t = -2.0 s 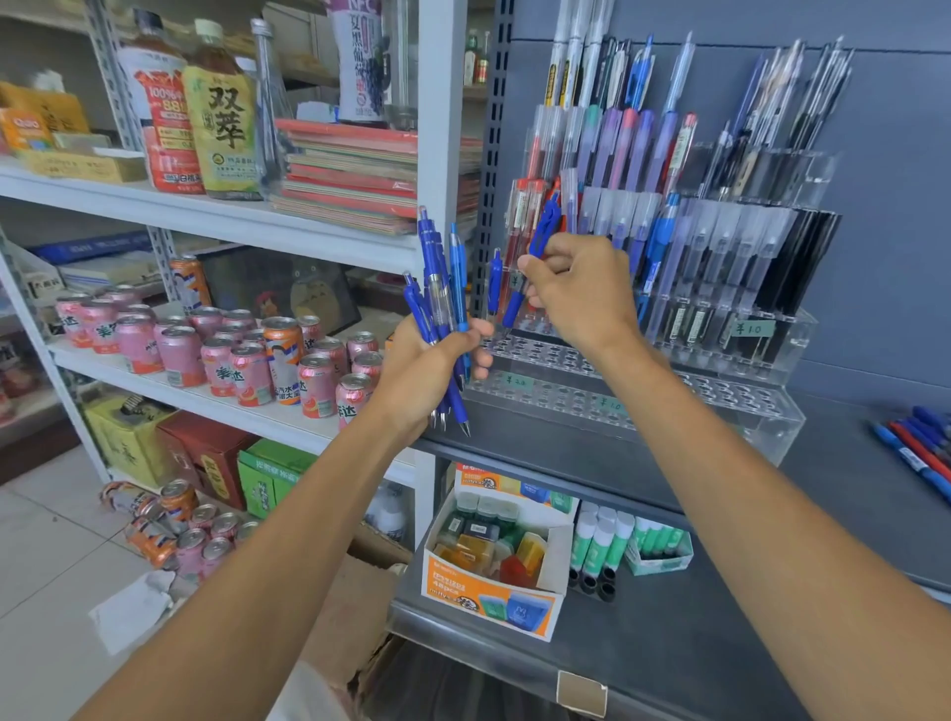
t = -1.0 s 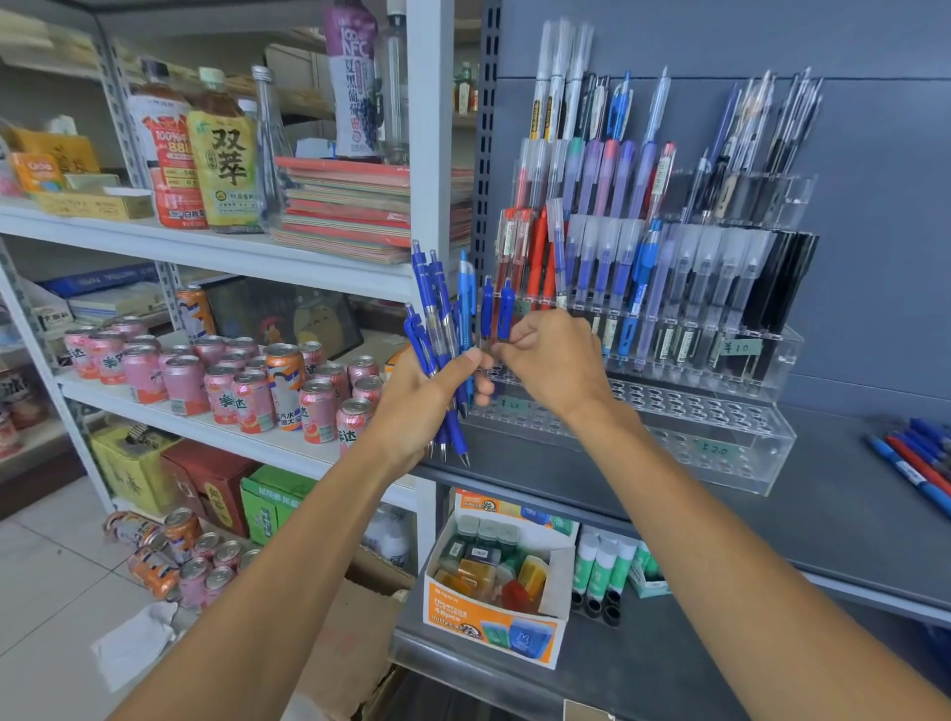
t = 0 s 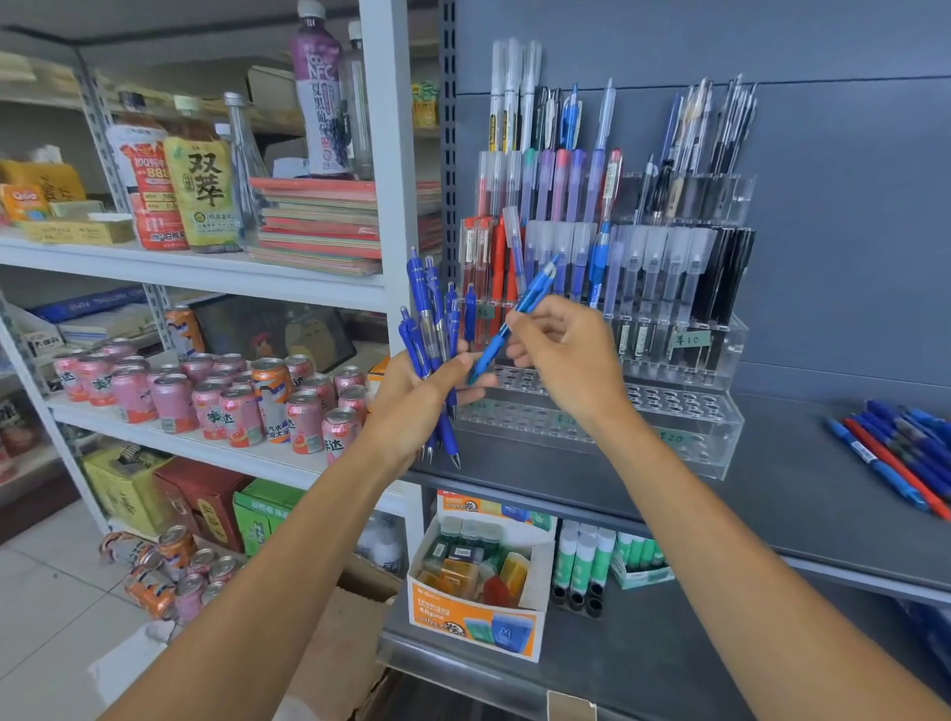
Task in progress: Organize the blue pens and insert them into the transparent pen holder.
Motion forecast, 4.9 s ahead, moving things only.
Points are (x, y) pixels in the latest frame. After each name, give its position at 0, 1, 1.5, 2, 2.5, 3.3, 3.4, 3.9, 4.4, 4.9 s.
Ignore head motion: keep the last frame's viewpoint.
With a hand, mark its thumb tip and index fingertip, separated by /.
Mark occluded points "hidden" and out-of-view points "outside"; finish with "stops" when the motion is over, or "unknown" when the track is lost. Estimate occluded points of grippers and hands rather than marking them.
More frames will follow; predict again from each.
bunch of blue pens: (432, 357) (421, 340) (431, 356) (461, 374) (482, 389) (472, 372) (467, 373) (433, 361) (427, 349) (423, 354)
light blue pen: (513, 320) (489, 328) (491, 330) hidden hidden hidden hidden (487, 332) stops
dark blue pen: hidden hidden hidden hidden hidden (512, 366) (511, 364) (536, 320) (513, 323) (508, 321)
left hand: (468, 355)/(473, 348) (451, 333)/(456, 352) (465, 348)/(467, 362) (499, 385)/(506, 371) (520, 398)/(533, 401) (509, 379)/(525, 353) (504, 375)/(519, 356) (466, 361)/(467, 353) (449, 323)/(455, 351) (449, 336)/(450, 353)
right hand: (510, 315)/(509, 333) (476, 332)/(491, 354) (484, 339)/(490, 357) (521, 327)/(506, 338) (510, 357)/(512, 380) (500, 349)/(530, 368) (503, 344)/(528, 364) (555, 289)/(548, 290) (517, 295)/(522, 306) (508, 297)/(514, 315)

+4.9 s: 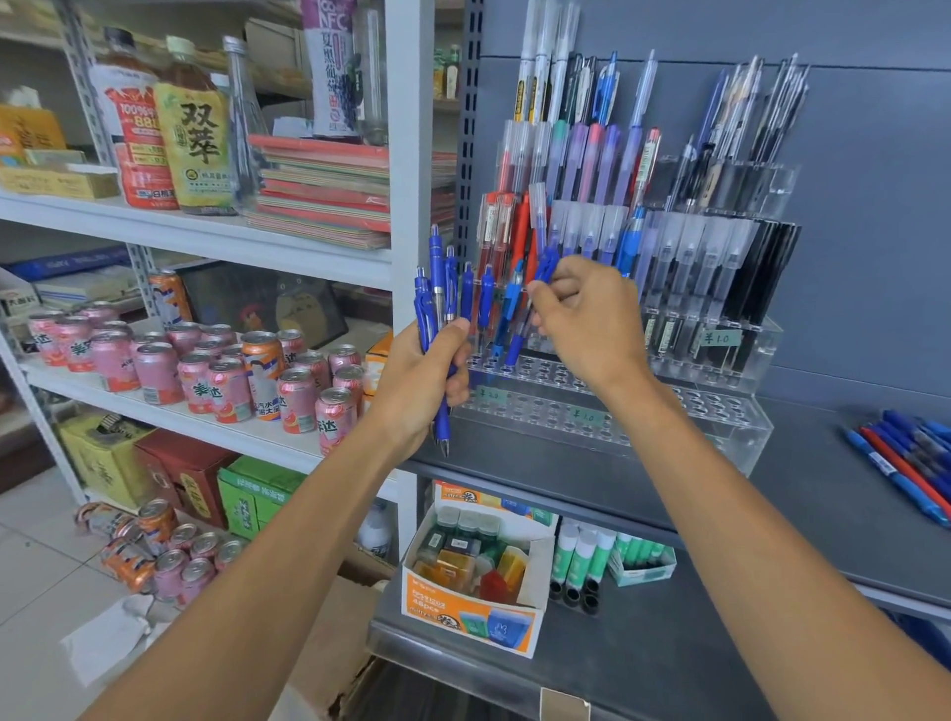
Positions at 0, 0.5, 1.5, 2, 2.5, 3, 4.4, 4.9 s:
bunch of blue pens: (437, 339) (438, 337) (499, 375) (505, 387) (485, 378) (455, 374) (498, 390) (500, 404)
dark blue pen: (530, 308) (528, 310) hidden hidden (521, 327) stops
dark blue pen: hidden hidden hidden (566, 346) (595, 290) (562, 287) hidden hidden
dark blue pen: hidden hidden hidden hidden hidden hidden (527, 341) (545, 356)
left hand: (466, 321)/(466, 339) (468, 318)/(469, 332) (528, 373)/(536, 379) (539, 370)/(560, 366) (512, 367)/(523, 363) (489, 347)/(483, 373) (536, 368)/(532, 382) (541, 375)/(544, 387)
right hand: (531, 283)/(536, 302) (525, 294)/(532, 309) (529, 334)/(525, 351) (574, 327)/(569, 344) (603, 279)/(593, 304) (570, 276)/(569, 298) (531, 343)/(525, 356) (536, 358)/(536, 382)

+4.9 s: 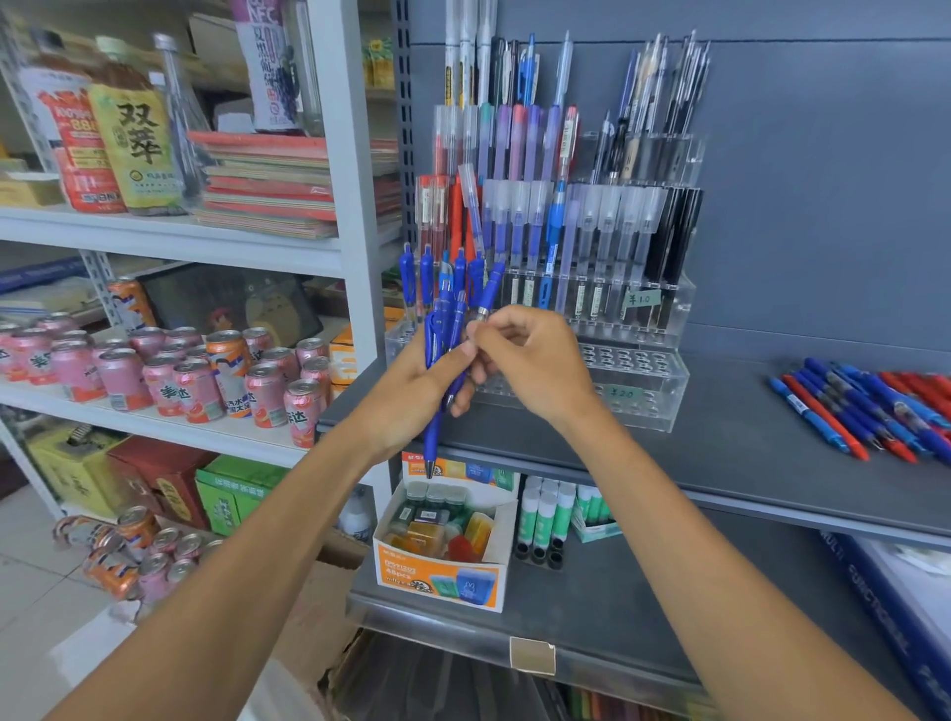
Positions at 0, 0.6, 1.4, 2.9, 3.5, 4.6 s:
bunch of blue pens: (440, 372) (396, 341) (422, 346) (459, 347) (456, 359) (411, 345)
dark blue pen: (478, 324) (539, 267) (495, 285) hidden hidden (490, 305)
dark blue pen: hidden hidden hidden (479, 327) (487, 336) (506, 308)
left hand: (475, 342)/(481, 353) (411, 297)/(432, 289) (445, 333)/(454, 315) (481, 320)/(503, 306) (483, 336)/(507, 326) (423, 348)/(435, 326)
right hand: (470, 326)/(472, 349) (535, 269)/(526, 281) (486, 280)/(485, 294) (496, 307)/(491, 314) (490, 314)/(495, 317) (498, 303)/(509, 297)

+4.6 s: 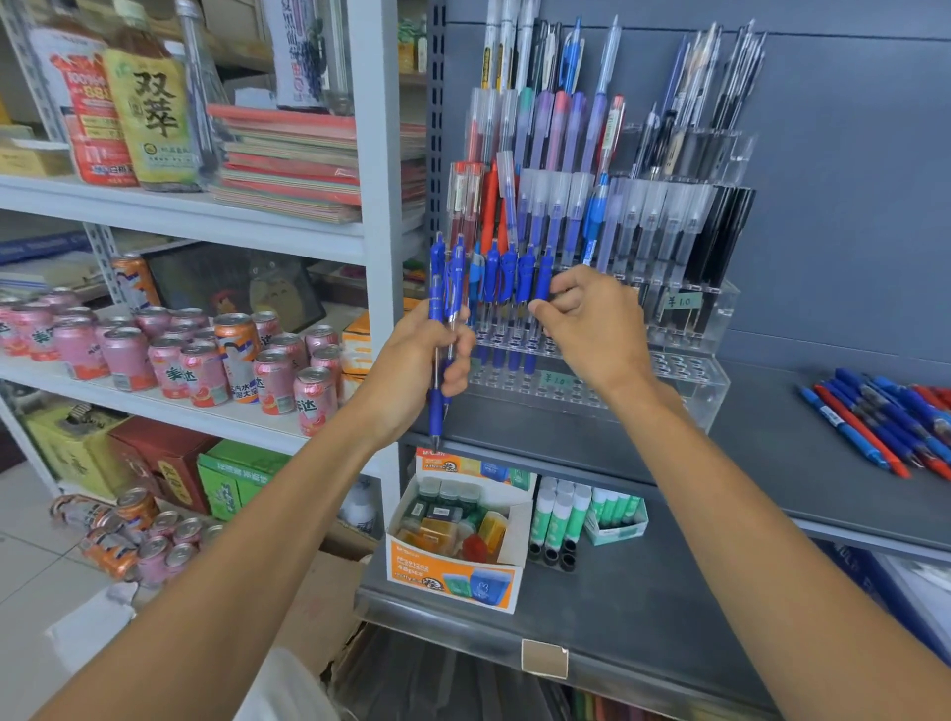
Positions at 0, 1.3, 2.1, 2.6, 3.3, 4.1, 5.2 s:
dark blue pen: hidden (568, 314) (610, 264) (568, 281) (557, 306) stops
dark blue pen: hidden (489, 343) (491, 318) (481, 328) (516, 342) (626, 254) (576, 303)
left hand: (456, 343)/(468, 320) (514, 345)/(524, 327) (507, 310)/(517, 311) (480, 323)/(509, 330) (527, 338)/(521, 324) (520, 366)/(543, 341) (517, 377)/(546, 350)
right hand: (531, 299)/(542, 293) (585, 296)/(585, 312) (610, 258)/(608, 264) (564, 280)/(566, 281) (551, 286)/(543, 320) (633, 240)/(638, 246) (573, 296)/(579, 304)

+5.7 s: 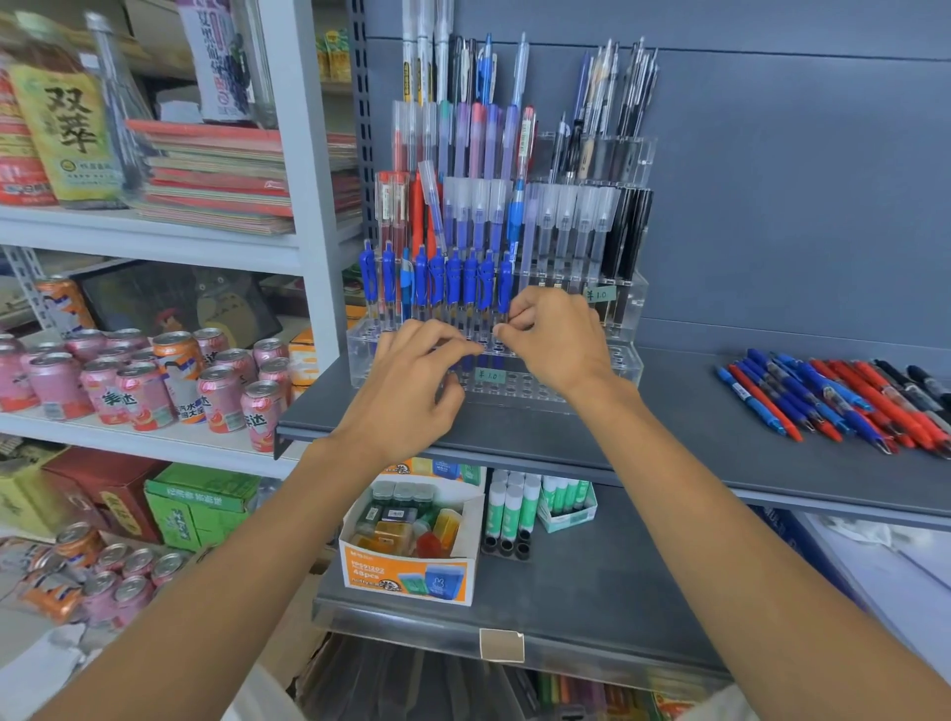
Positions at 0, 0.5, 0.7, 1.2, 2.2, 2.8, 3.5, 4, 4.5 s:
handful of blue pens: (795, 394) (795, 394) (795, 394) (795, 394) (795, 394) (805, 383) (767, 379) (744, 370) (744, 358)
red pen: (764, 401) (764, 401) (764, 401) (764, 401) (764, 401) (764, 408) (734, 395) hidden hidden
bunch of red pens: (872, 401) (872, 401) (872, 401) (872, 401) (872, 401) (861, 393) (857, 396) (851, 397) (843, 394)
left hand: (451, 375)/(478, 349) (555, 372)/(585, 328) (657, 398)/(683, 342) (803, 453)/(810, 390) (752, 392)/(756, 377) (844, 375)/(765, 363) (782, 389)/(757, 382) (758, 370)/(736, 359) (748, 372)/(731, 369)
right hand: (497, 323)/(505, 319) (610, 352)/(613, 321) (690, 389)/(711, 335) (882, 458)/(904, 402) (838, 401)/(843, 373) (879, 362)/(841, 374) (868, 368)/(840, 376) (866, 364)/(839, 372) (860, 364)/(831, 373)

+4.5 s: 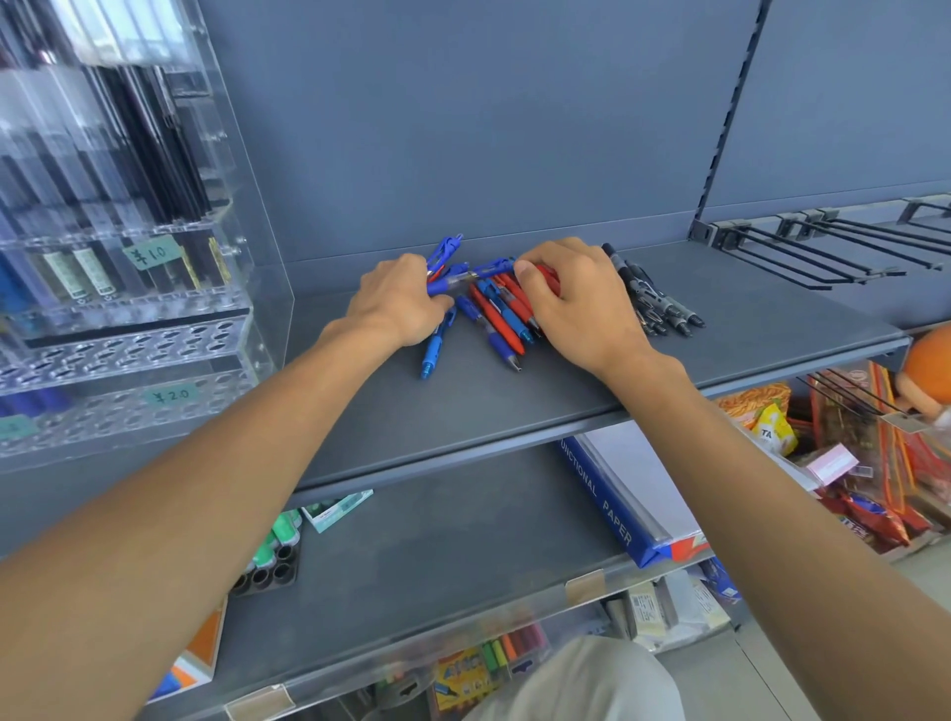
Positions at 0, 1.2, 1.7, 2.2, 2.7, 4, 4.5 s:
handful of blue pens: (428, 282) (428, 282) (430, 299) (454, 297) (423, 314) (374, 277) (479, 281)
bunch of red pens: (523, 299) (519, 300) (519, 300) (533, 302) (531, 306) (494, 309) (542, 307)
left hand: (445, 297)/(420, 299) (425, 288)/(410, 300) (452, 295)/(416, 311) (510, 309)/(438, 318) (471, 322)/(415, 329) (404, 283)/(393, 288) (513, 309)/(492, 308)
right hand: (526, 263)/(514, 277) (520, 260)/(508, 278) (520, 260)/(509, 282) (532, 252)/(527, 281) (535, 251)/(536, 282) (497, 264)/(482, 276) (561, 258)/(543, 271)

